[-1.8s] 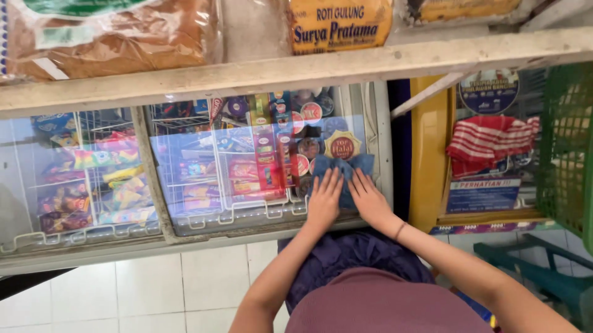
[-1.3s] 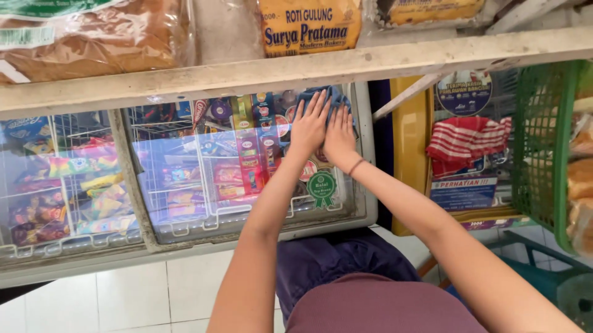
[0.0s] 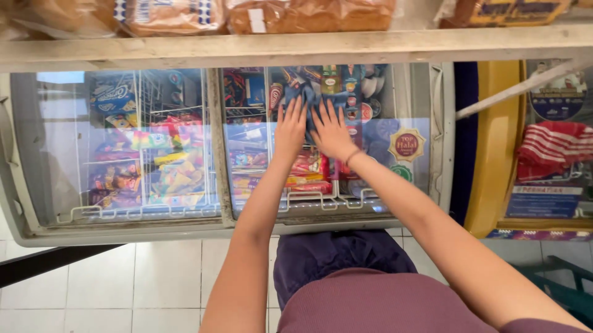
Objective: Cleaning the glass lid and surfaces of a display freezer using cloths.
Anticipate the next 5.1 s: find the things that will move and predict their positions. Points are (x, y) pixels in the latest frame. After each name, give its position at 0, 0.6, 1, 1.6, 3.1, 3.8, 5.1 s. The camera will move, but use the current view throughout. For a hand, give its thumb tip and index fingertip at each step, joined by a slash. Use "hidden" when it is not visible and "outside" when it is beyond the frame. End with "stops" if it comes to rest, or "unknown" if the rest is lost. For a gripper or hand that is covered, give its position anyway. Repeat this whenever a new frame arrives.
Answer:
blue cleaning cloth: (310, 100) (306, 134) (297, 183) (298, 88) (326, 129) (345, 207) (343, 51)
left hand: (302, 121)/(304, 101) (291, 164)/(296, 144) (281, 209)/(288, 190) (280, 99)/(284, 80) (326, 149)/(326, 135) (338, 229)/(353, 215) (321, 46)/(331, 30)
right hand: (312, 134)/(313, 110) (309, 159)/(307, 136) (302, 209)/(298, 186) (287, 114)/(292, 91) (338, 159)/(333, 142) (371, 233)/(357, 222) (331, 66)/(343, 43)

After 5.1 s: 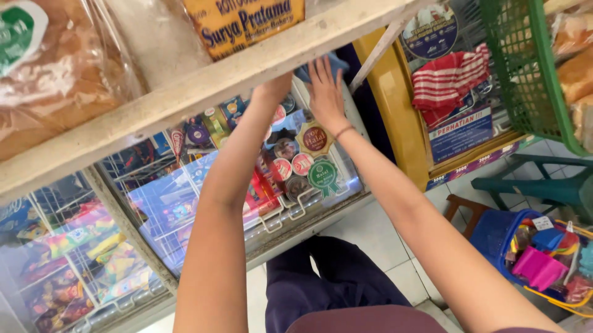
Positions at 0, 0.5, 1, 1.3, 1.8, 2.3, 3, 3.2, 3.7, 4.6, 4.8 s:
blue cleaning cloth: (318, 68) (308, 78) (314, 58) (321, 74) (359, 162) (342, 126) (345, 195) (323, 171) (268, 115) (288, 133) (285, 126)
left hand: (293, 71)/(297, 52) (298, 96)/(297, 80) (299, 66)/(298, 50) (301, 97)/(302, 75) (358, 195)/(361, 176) (328, 150)/(323, 134) (356, 225)/(340, 205) (329, 194)/(310, 180) (260, 129)/(247, 116) (291, 152)/(279, 137) (288, 139)/(278, 125)
right hand: (314, 88)/(317, 62) (310, 101)/(307, 81) (328, 64)/(323, 44) (328, 105)/(321, 82) (378, 184)/(373, 170) (352, 156)/(347, 136) (377, 206)/(358, 192) (346, 190)/(328, 176) (277, 138)/(262, 119) (302, 152)/(288, 134) (298, 137)/(286, 123)

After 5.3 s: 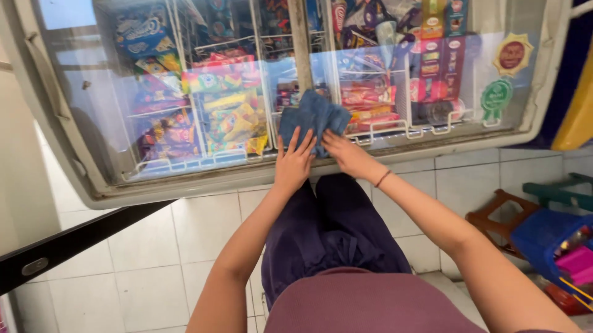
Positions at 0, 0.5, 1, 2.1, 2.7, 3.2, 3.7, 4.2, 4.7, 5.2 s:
blue cleaning cloth: (313, 121) (311, 151) (381, 147) (300, 152) (291, 149) (289, 152) (286, 133) (261, 43) (305, 139) (255, 42)
left hand: (313, 156)/(315, 136) (314, 185)/(319, 164) (378, 176)/(388, 158) (281, 175)/(283, 170) (271, 172)/(271, 164) (289, 179)/(283, 156) (290, 152)/(284, 128) (264, 64)/(256, 38) (306, 173)/(305, 154) (270, 64)/(259, 37)
right hand: (337, 156)/(323, 140) (344, 178)/(327, 168) (419, 172)/(401, 160) (320, 181)/(302, 168) (305, 172)/(289, 161) (310, 165)/(290, 160) (311, 134)/(291, 131) (280, 56)/(261, 41) (333, 168)/(313, 154) (284, 61)/(269, 34)

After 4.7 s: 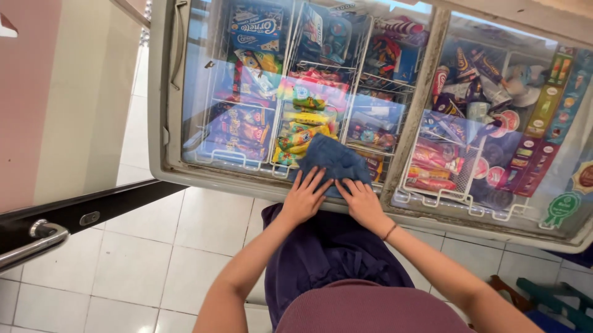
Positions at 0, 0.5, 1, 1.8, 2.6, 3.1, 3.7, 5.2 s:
blue cleaning cloth: (334, 164) (322, 63) (316, 38) (304, 144) (237, 121) (242, 157) (243, 157) (246, 97)
left hand: (325, 195)/(331, 177) (329, 87)/(329, 60) (321, 62)/(326, 46) (294, 167)/(299, 151) (232, 150)/(236, 133) (252, 173)/(247, 156) (263, 155)/(261, 138) (249, 102)/(249, 78)
right hand: (350, 199)/(337, 179) (340, 88)/(337, 60) (340, 71)/(332, 45) (316, 175)/(305, 151) (252, 153)/(242, 134) (278, 144)/(279, 138) (296, 109)/(323, 87) (299, 45)/(323, 32)

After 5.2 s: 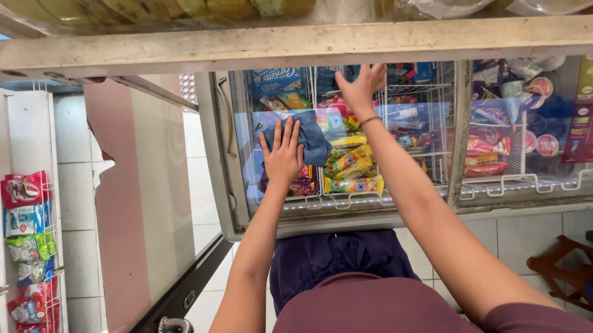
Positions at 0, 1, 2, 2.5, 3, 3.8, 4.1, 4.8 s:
blue cleaning cloth: (296, 140) (294, 60) (281, 63) (272, 165) (309, 116) (339, 183) (343, 149) (370, 72)
left hand: (300, 144)/(297, 122) (288, 76)/(291, 55) (271, 82)/(269, 59) (266, 185)/(267, 167) (326, 132)/(315, 105) (335, 199)/(344, 180) (350, 163)/(356, 139) (368, 88)/(376, 67)
right hand: (335, 77)/(357, 60) (316, 89)/(294, 65) (291, 98)/(276, 77) (296, 187)/(275, 178) (340, 126)/(321, 118) (356, 211)/(344, 194) (367, 172)/(356, 154) (386, 105)/(375, 82)

